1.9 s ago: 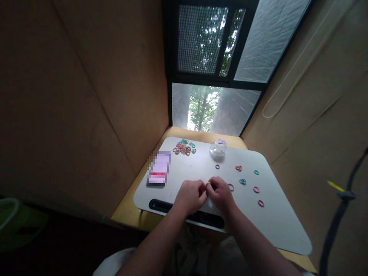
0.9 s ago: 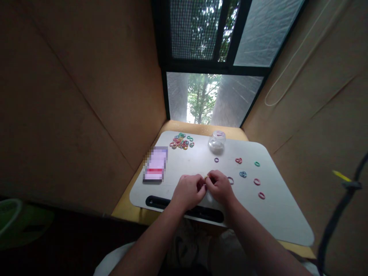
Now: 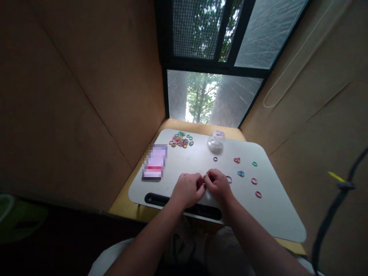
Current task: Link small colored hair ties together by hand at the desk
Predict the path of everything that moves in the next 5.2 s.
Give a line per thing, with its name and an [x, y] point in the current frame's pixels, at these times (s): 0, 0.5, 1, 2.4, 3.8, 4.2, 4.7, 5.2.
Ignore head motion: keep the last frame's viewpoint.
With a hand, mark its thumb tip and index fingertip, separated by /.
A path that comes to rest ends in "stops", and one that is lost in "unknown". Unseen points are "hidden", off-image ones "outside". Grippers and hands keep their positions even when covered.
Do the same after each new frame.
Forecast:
left hand: [204, 185]/[201, 186] [204, 185]/[202, 186] [204, 185]/[202, 186] [203, 185]/[202, 186] [202, 201]/[202, 201] [201, 202]/[201, 203] [199, 202]/[201, 203] [198, 204]/[200, 204]

